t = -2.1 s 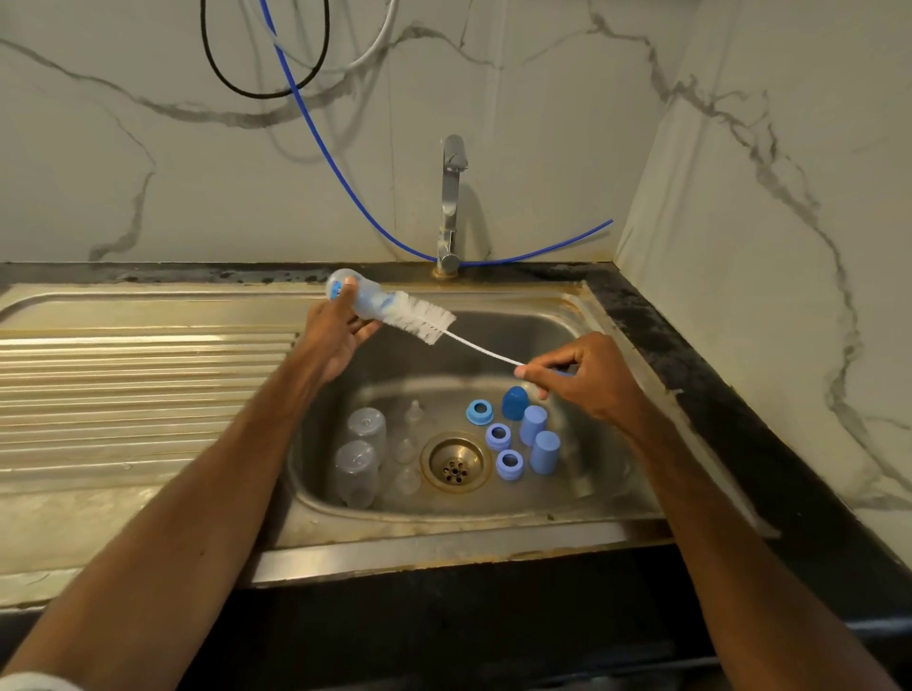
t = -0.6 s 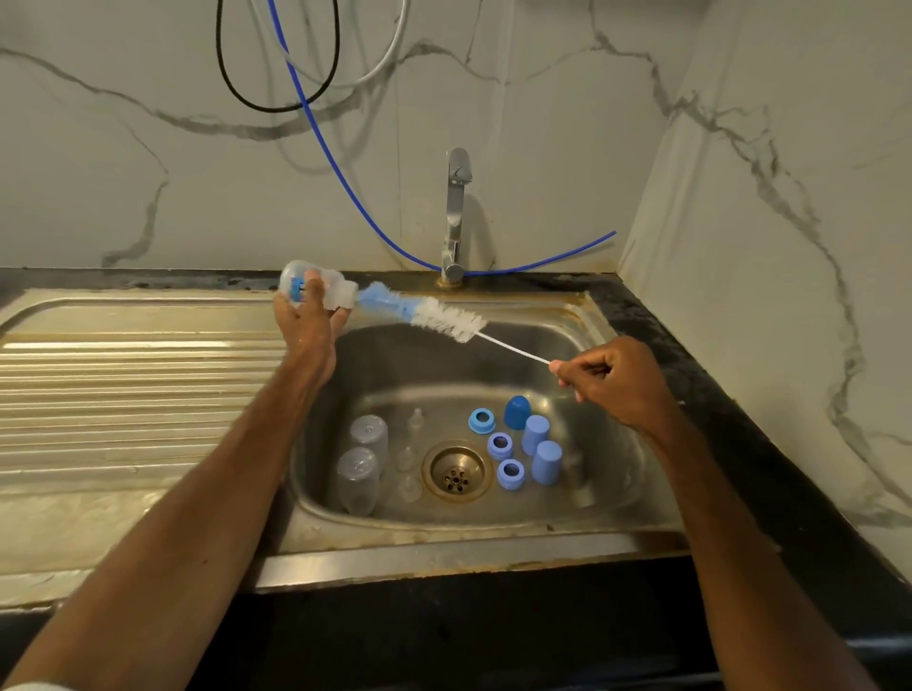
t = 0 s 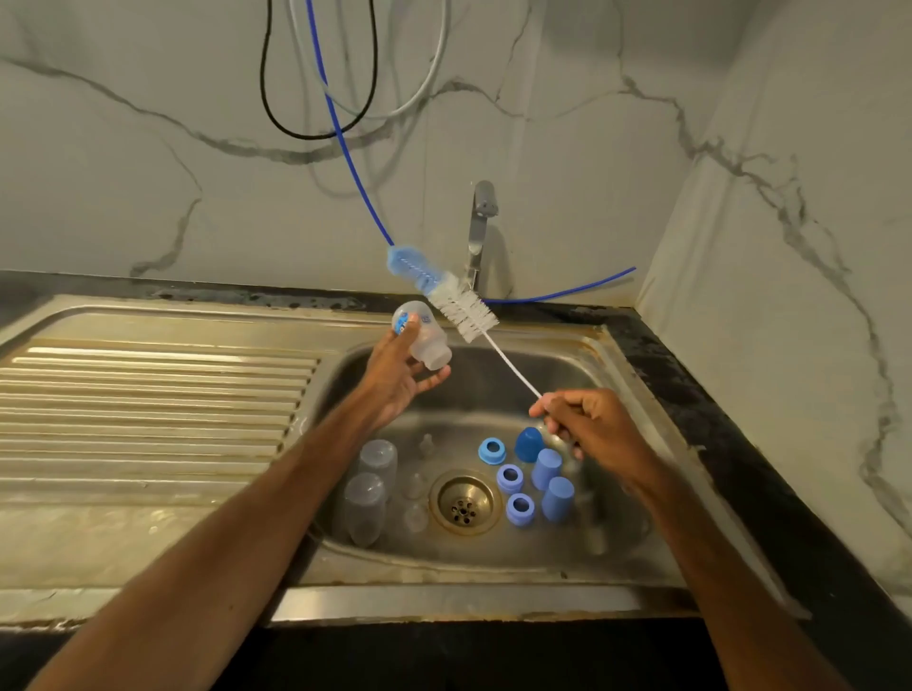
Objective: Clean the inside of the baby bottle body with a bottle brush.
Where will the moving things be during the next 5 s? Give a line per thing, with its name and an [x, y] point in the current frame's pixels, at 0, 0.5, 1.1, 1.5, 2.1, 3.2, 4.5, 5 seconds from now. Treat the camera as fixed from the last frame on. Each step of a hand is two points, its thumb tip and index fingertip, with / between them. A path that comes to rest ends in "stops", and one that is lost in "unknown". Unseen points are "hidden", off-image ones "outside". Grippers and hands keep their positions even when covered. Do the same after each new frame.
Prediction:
blue and white bottle brush: [469, 313] [425, 329] [438, 327] [427, 338] [434, 335] [444, 317] [445, 338] [452, 315]
small clear baby bottle with blue print: [422, 335] [403, 335] [407, 331] [384, 321] [397, 323] [424, 329] [411, 332] [426, 338]
left hand: [419, 319]/[423, 325] [395, 317]/[413, 316] [398, 311]/[418, 313] [381, 302]/[394, 309] [392, 311]/[405, 311] [421, 319]/[427, 315] [408, 324]/[424, 322] [420, 314]/[438, 319]
right hand: [549, 397]/[533, 415] [512, 412]/[499, 418] [506, 411]/[513, 445] [497, 421]/[511, 456] [501, 420]/[512, 451] [497, 402]/[502, 438] [495, 432]/[507, 461] [498, 409]/[503, 437]

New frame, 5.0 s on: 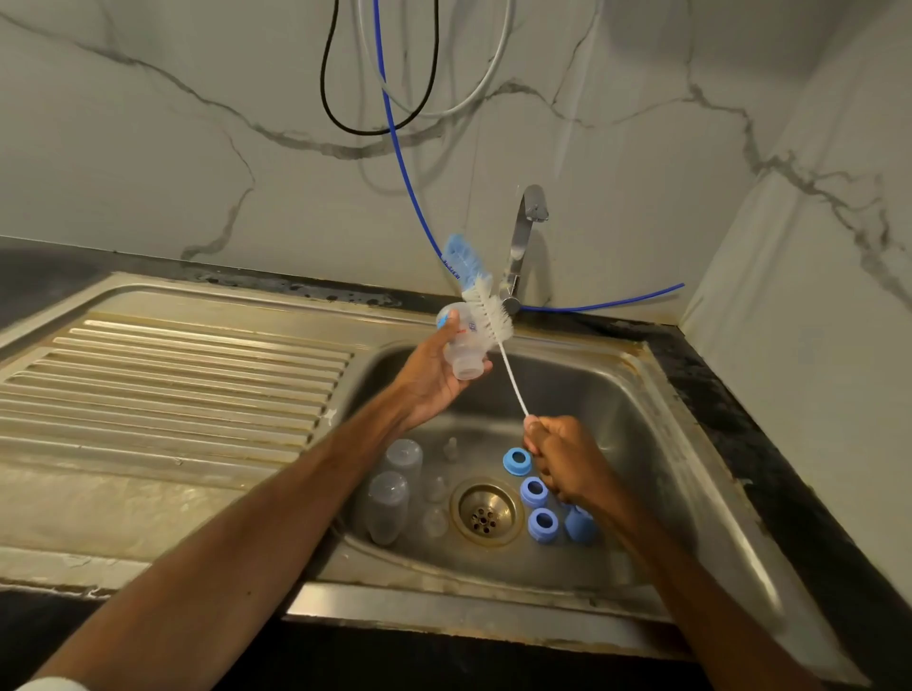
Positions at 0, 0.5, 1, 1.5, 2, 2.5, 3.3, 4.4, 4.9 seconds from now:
blue and white bottle brush: [492, 319] [476, 332] [465, 337] [483, 335] [479, 330] [471, 330] [469, 315] [473, 327] [478, 329]
small clear baby bottle with blue print: [462, 341] [447, 333] [451, 342] [452, 341] [446, 331] [438, 329] [447, 338] stops
left hand: [459, 316]/[475, 323] [438, 316]/[458, 319] [432, 322]/[452, 322] [452, 321]/[466, 321] [446, 313]/[466, 315] [432, 319]/[441, 320] [449, 318]/[460, 319] [432, 313]/[455, 314] [442, 314]/[458, 316]
right hand: [532, 420]/[535, 450] [527, 430]/[536, 466] [521, 424]/[530, 461] [526, 432]/[539, 471] [531, 430]/[539, 461] [530, 416]/[541, 450] [522, 405]/[531, 440] [519, 422]/[531, 460] [529, 423]/[540, 458]

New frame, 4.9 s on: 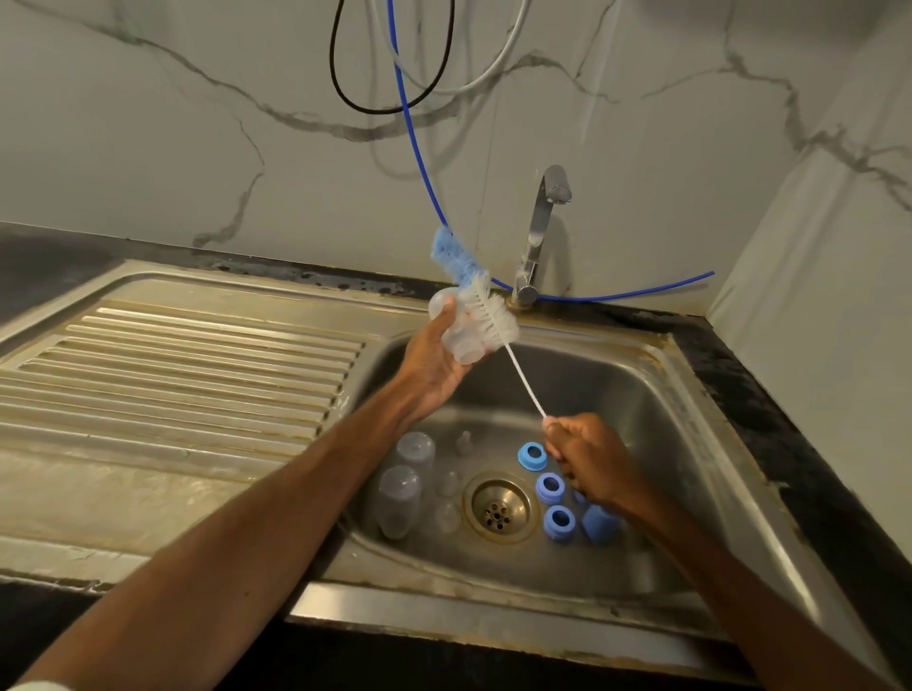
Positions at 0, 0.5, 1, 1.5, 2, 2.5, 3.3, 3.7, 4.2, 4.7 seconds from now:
blue and white bottle brush: [493, 319] [502, 315] [491, 320] [503, 318] [498, 318] [497, 329] [511, 310] [499, 320] [508, 299] [513, 313]
small clear baby bottle with blue print: [456, 325] [464, 317] [461, 329] [464, 318] [464, 329] [457, 321] [460, 325] [460, 326] [482, 336] [479, 335]
left hand: [456, 303]/[472, 305] [454, 302]/[471, 306] [448, 307]/[473, 311] [453, 301]/[470, 309] [471, 308]/[481, 309] [446, 305]/[472, 307] [482, 333]/[464, 304] [483, 347]/[471, 298] [497, 357]/[485, 306] [492, 356]/[479, 309]
right hand: [547, 418]/[558, 456] [544, 417]/[553, 454] [541, 414]/[553, 453] [541, 417]/[552, 457] [538, 412]/[550, 451] [537, 428]/[553, 466] [571, 404]/[582, 449] [560, 410]/[567, 458] [560, 392]/[565, 439] [569, 401]/[575, 446]

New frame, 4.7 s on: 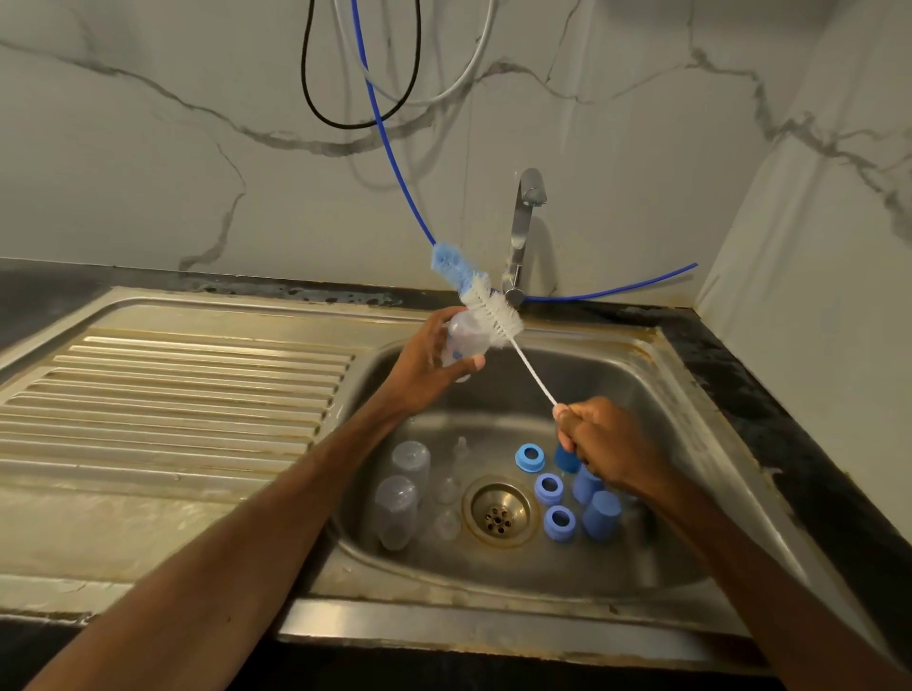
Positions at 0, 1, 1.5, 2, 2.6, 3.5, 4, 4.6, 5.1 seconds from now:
blue and white bottle brush: [497, 316] [488, 297] [478, 320] [482, 302] [497, 299] [478, 322] [477, 322] [482, 321] [481, 312]
small clear baby bottle with blue print: [466, 341] [457, 332] [427, 325] [439, 318] [457, 325] [435, 437] [433, 429] [431, 420] [431, 420]
clear silicone bottle nipple: [460, 450] [460, 450] [460, 450] [460, 450] [460, 450] [460, 450] hidden hidden [490, 403]
left hand: [480, 360]/[464, 314] [476, 325]/[460, 324] [439, 307]/[439, 309] [436, 300]/[447, 305] [461, 310]/[460, 313] [443, 426]/[437, 394] [465, 439]/[462, 399] [454, 447]/[464, 442] [480, 399]/[492, 398]
right hand: [558, 401]/[567, 446] [542, 390]/[550, 431] [530, 416]/[536, 462] [524, 402]/[528, 444] [534, 390]/[536, 430] [536, 399]/[543, 437] [537, 398]/[545, 439] [541, 396]/[548, 436] [539, 397]/[538, 441]

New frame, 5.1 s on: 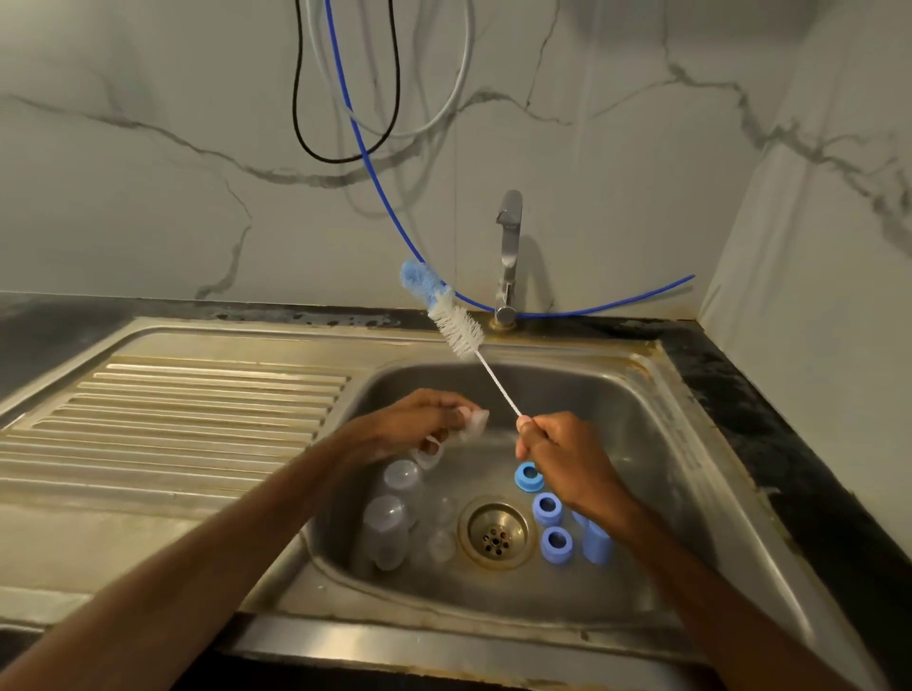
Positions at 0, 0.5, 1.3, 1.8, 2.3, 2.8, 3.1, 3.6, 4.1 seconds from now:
blue and white bottle brush: [462, 332] [436, 348] [453, 334] [439, 346] [460, 337] [438, 328] [442, 320] [453, 318] [444, 346]
clear silicone bottle nipple: [475, 422] [412, 359] [442, 354] [420, 350] [439, 346] [430, 345] [435, 339] [445, 358] [368, 340]
left hand: [467, 417]/[480, 416] [410, 353]/[425, 355] [436, 357]/[442, 351] [416, 352]/[423, 347] [431, 350]/[438, 343] [420, 347]/[429, 343] [425, 349]/[436, 343] [435, 363]/[448, 358] [358, 334]/[376, 334]
right hand: [522, 415]/[521, 460] [505, 435]/[493, 466] [504, 429]/[494, 463] [496, 440]/[487, 477] [507, 437]/[500, 474] [506, 415]/[492, 439] [506, 415]/[489, 434] [518, 403]/[503, 425] [517, 419]/[515, 455]

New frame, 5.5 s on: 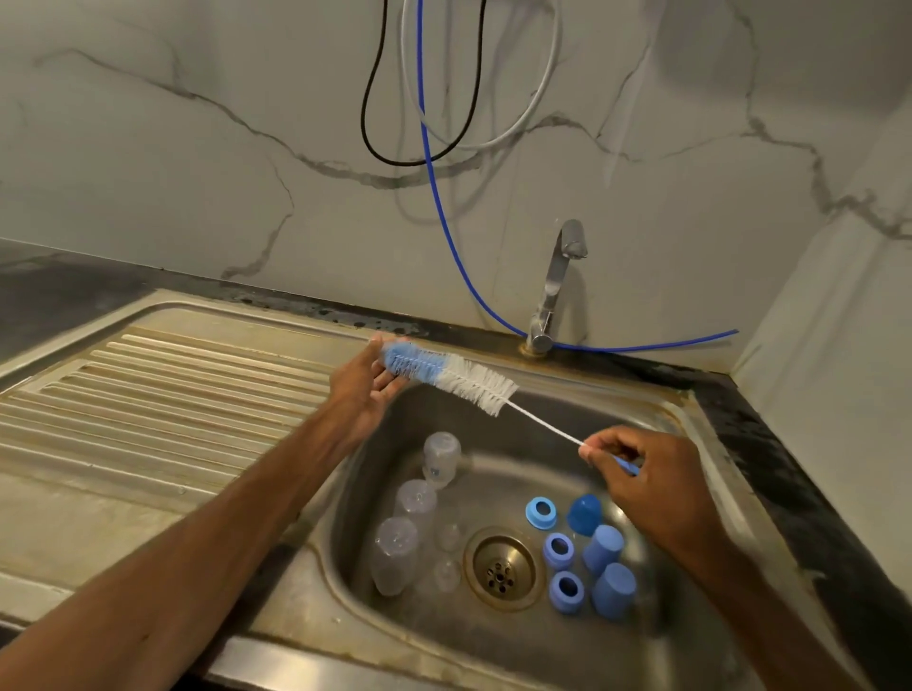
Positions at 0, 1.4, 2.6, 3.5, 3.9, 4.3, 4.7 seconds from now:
blue and white bottle brush: [482, 386] [472, 407] [462, 377] [490, 367] [482, 375] [475, 371] [481, 367]
clear silicone bottle nipple: [385, 353] [371, 345] [449, 378] [471, 375] [458, 372] stops
left hand: [382, 341]/[392, 348] [364, 331]/[372, 327] [449, 379]/[465, 370] [469, 380]/[475, 369] [456, 369]/[460, 361] [462, 376]/[461, 367] [460, 378]/[464, 370]
right hand: [591, 452]/[588, 453] [601, 466]/[595, 509] [537, 456]/[526, 498] [553, 452]/[540, 493] [550, 452]/[538, 494] stops

